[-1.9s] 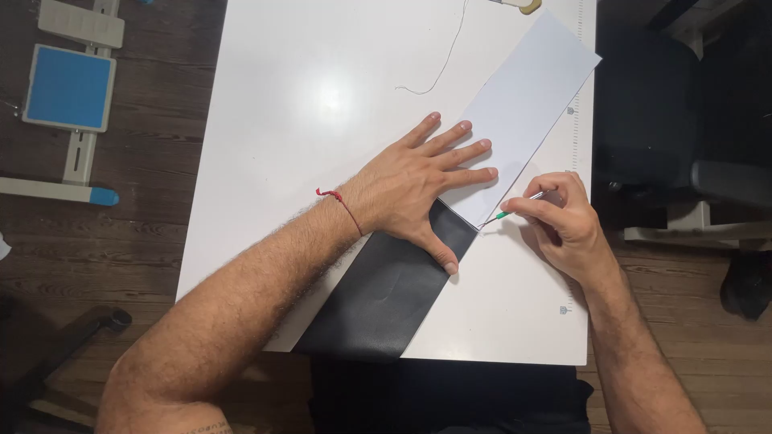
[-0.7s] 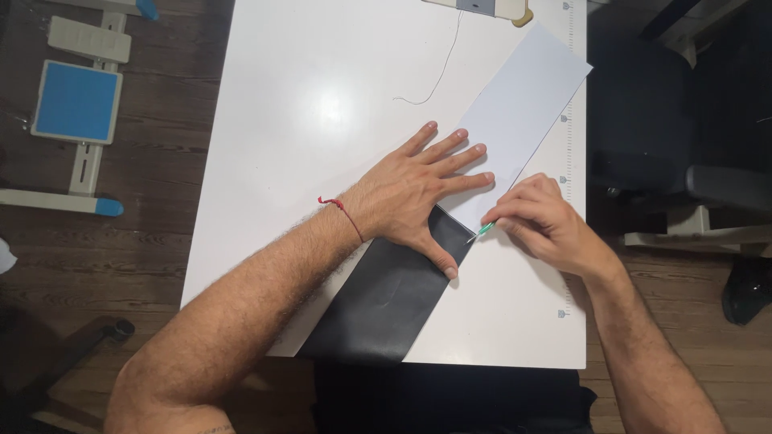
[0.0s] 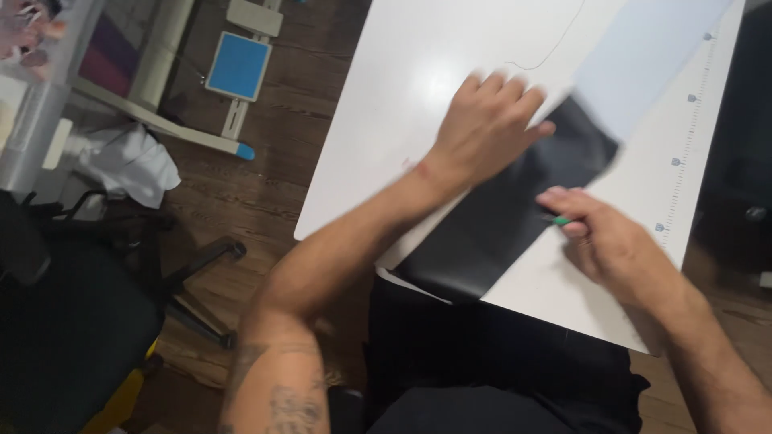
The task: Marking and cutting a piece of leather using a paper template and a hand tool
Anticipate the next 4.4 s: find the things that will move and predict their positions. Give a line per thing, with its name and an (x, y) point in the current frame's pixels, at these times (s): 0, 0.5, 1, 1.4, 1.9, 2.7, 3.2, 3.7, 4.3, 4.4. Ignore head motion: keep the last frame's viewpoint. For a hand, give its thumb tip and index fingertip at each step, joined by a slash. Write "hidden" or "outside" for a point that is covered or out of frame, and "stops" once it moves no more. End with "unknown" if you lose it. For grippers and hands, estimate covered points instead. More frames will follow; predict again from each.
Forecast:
black and white stitched leather strip: (585, 127) (505, 218) (515, 173) (513, 180) (529, 199) (533, 183) (529, 176) (521, 174) (518, 183) (517, 181)
green seam ripper with clear handle: (562, 222) (642, 176) (568, 181) (545, 181) (583, 189) (587, 175) (580, 186) (568, 174) (551, 191) (545, 197)
left hand: (549, 126)/(528, 107) (470, 242)/(484, 212) (508, 222)/(500, 189) (503, 217)/(500, 215) (517, 255)/(487, 258) (545, 226)/(540, 232) (537, 220)/(537, 215) (504, 222)/(521, 206) (513, 232)/(494, 202) (515, 232)/(491, 199)
right hand: (569, 226)/(550, 196) (650, 184)/(643, 173) (560, 184)/(562, 171) (554, 155)/(531, 174) (613, 165)/(578, 179) (622, 148)/(576, 166) (611, 158)/(580, 174) (599, 152)/(563, 167) (566, 170)/(543, 184) (558, 182)/(543, 190)

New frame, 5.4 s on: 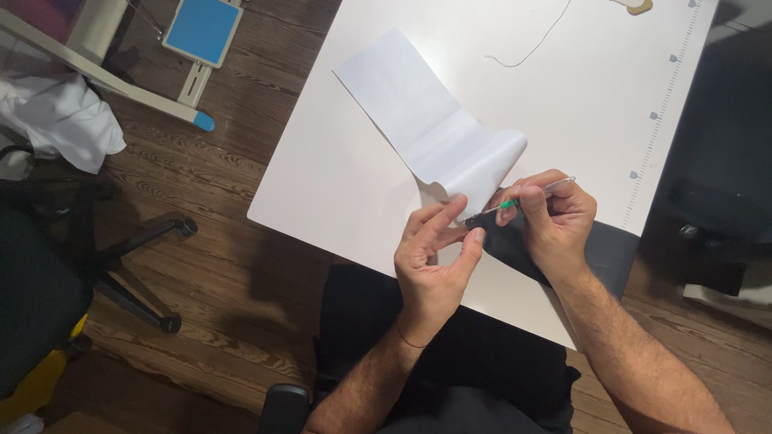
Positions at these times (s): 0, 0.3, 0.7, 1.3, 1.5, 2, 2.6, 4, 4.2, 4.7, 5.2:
right hand: (530, 189)/(515, 197) (517, 182)/(503, 193) (520, 186)/(497, 196) (523, 198)/(512, 202) (519, 194)/(508, 199) (521, 181)/(503, 193) (526, 182)/(507, 194) (525, 197)/(514, 201) (522, 196)/(511, 200) (519, 172)/(501, 191) (511, 177)/(496, 192)

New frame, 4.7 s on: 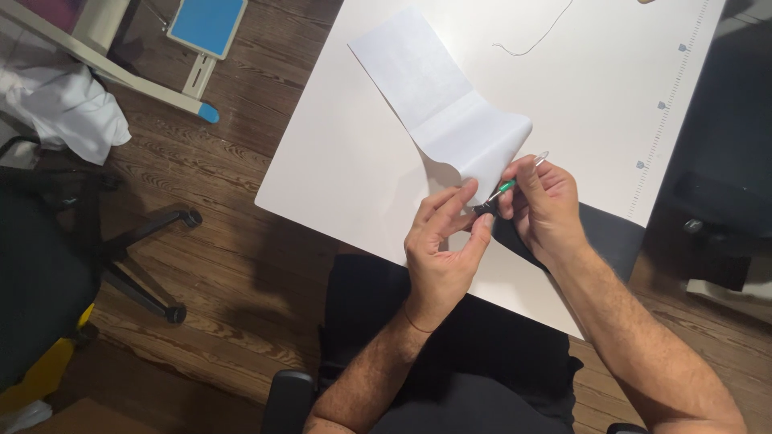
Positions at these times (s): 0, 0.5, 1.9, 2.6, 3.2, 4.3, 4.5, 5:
black and white stitched leather strip: (490, 166) (490, 169) (481, 168) (482, 166) (512, 242) (493, 276) (496, 285) (539, 333)
green seam ripper with clear handle: (511, 183) (510, 186) (506, 187) (544, 173) (574, 248) (568, 220) (569, 227) (620, 300)
left hand: (486, 218)/(468, 182) (484, 218)/(467, 182) (479, 212)/(456, 178) (466, 215)/(461, 182) (497, 232)/(513, 220) (486, 249)/(497, 240) (482, 261)/(488, 257) (542, 290)/(542, 293)
right hand: (527, 159)/(509, 178) (519, 163)/(503, 180) (524, 164)/(505, 181) (575, 140)/(536, 168) (501, 268)/(557, 261) (567, 223)/(540, 207) (561, 230)/(544, 213) (647, 303)/(601, 300)

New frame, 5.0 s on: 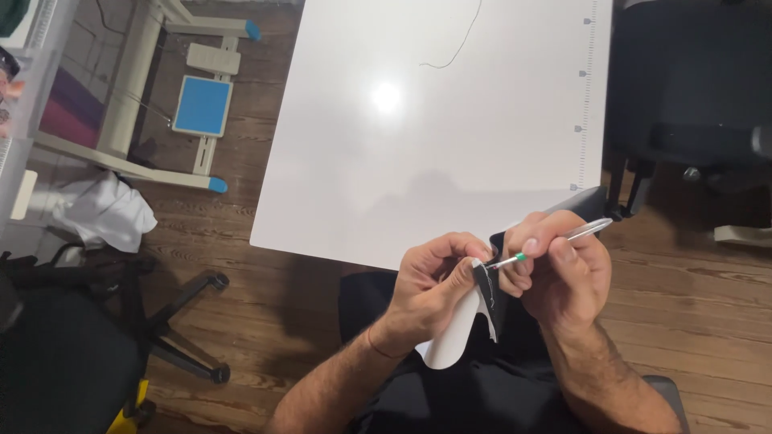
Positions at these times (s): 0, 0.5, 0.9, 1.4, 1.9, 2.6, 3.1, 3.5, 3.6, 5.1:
black and white stitched leather strip: (486, 293) (523, 298) (526, 293) (528, 293) (529, 291) (530, 294) (528, 290) (528, 294) (529, 295) (522, 289)
green seam ripper with clear handle: (543, 247) (598, 254) (591, 244) (605, 257) (597, 252) (591, 248) (604, 261) (595, 254) stops
left hand: (479, 255)/(485, 259) (532, 263)/(544, 271) (544, 262)/(557, 270) (541, 259)/(554, 269) (545, 258)/(558, 266) (546, 256)/(560, 264) (533, 257)/(547, 262) (547, 259)/(560, 267) (550, 260)/(565, 269) (525, 253)/(540, 261)
right hand: (562, 243)/(530, 251) (627, 255)/(582, 258) (618, 241)/(577, 247) (626, 263)/(587, 258) (619, 252)/(583, 251) (623, 243)/(580, 246) (626, 269)/(587, 261) (619, 253)/(580, 254) (613, 245)/(577, 251) (618, 262)/(578, 257)

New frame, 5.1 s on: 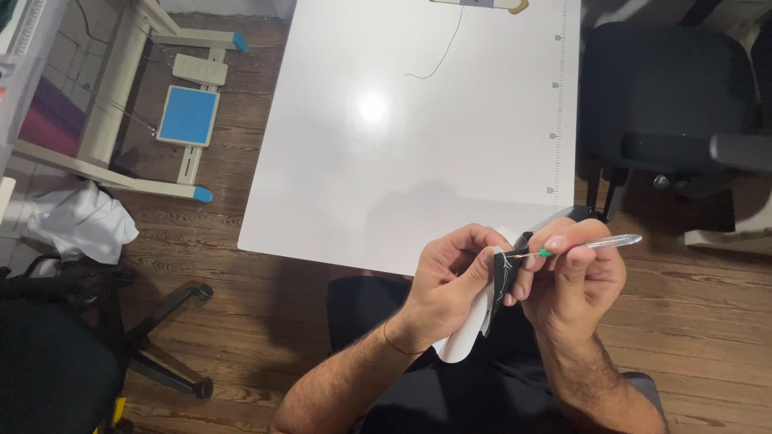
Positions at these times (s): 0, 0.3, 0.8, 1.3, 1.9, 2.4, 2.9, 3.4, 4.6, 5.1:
black and white stitched leather strip: (501, 282) (492, 283) (471, 300) (465, 304) (458, 299) (457, 303) (461, 290) (458, 285) (456, 292) (461, 301)
green seam ripper with clear handle: (567, 248) (558, 253) (516, 246) (533, 273) (521, 286) (506, 314) (478, 301) (502, 326) (486, 330) (478, 333)
left hand: (502, 247)/(517, 255) (497, 252)/(509, 257) (480, 271)/(494, 273) (452, 282)/(471, 282) (442, 280)/(459, 285) (448, 285)/(453, 285) (441, 285)/(450, 283) (444, 274)/(446, 272) (434, 294)/(435, 294) (437, 306)/(444, 306)
right hand: (587, 253)/(552, 250) (575, 256)/(544, 253) (533, 234)/(504, 247) (551, 281)/(523, 268) (526, 296)/(513, 280) (490, 323)/(503, 305) (467, 312)/(489, 306) (487, 339)/(507, 313) (479, 355)/(494, 332) (464, 361)/(491, 341)

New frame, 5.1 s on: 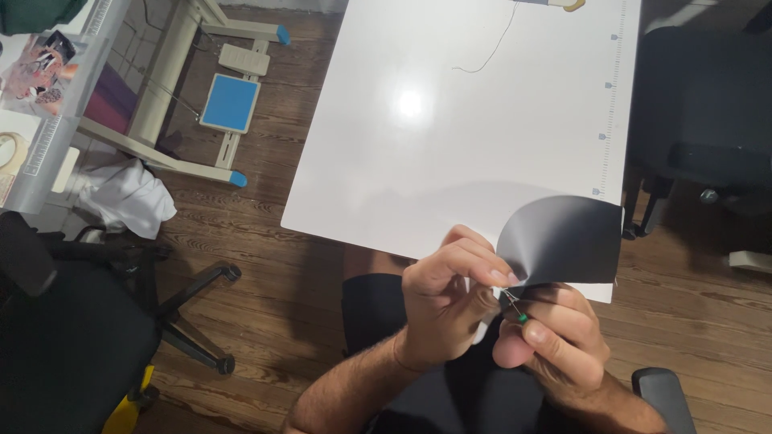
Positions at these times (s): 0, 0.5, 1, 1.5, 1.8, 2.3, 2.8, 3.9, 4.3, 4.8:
black and white stitched leather strip: (514, 287) (509, 301) (511, 316) (507, 296) (506, 291) (509, 289) (508, 296) (507, 280) (507, 285) (508, 291)
green seam ripper with clear handle: (526, 323) (535, 310) (557, 304) (577, 310) (573, 302) (574, 309) (562, 303) (541, 332) (543, 339) (522, 340)
left hand: (497, 286)/(502, 288) (495, 289)/(501, 288) (501, 284)/(508, 294) (495, 277)/(508, 280) (494, 273)/(504, 276) (495, 268)/(506, 274) (499, 273)/(506, 280) (493, 275)/(494, 276) (491, 281)/(494, 280) (491, 287)/(492, 288)
right hand: (509, 349)/(540, 332) (546, 339)/(547, 311) (579, 327)/(560, 307) (582, 331)/(567, 302) (572, 318)/(563, 298) (570, 321)/(564, 300) (559, 310)/(550, 295) (523, 337)/(551, 324) (525, 343)/(549, 330) (502, 346)/(526, 333)

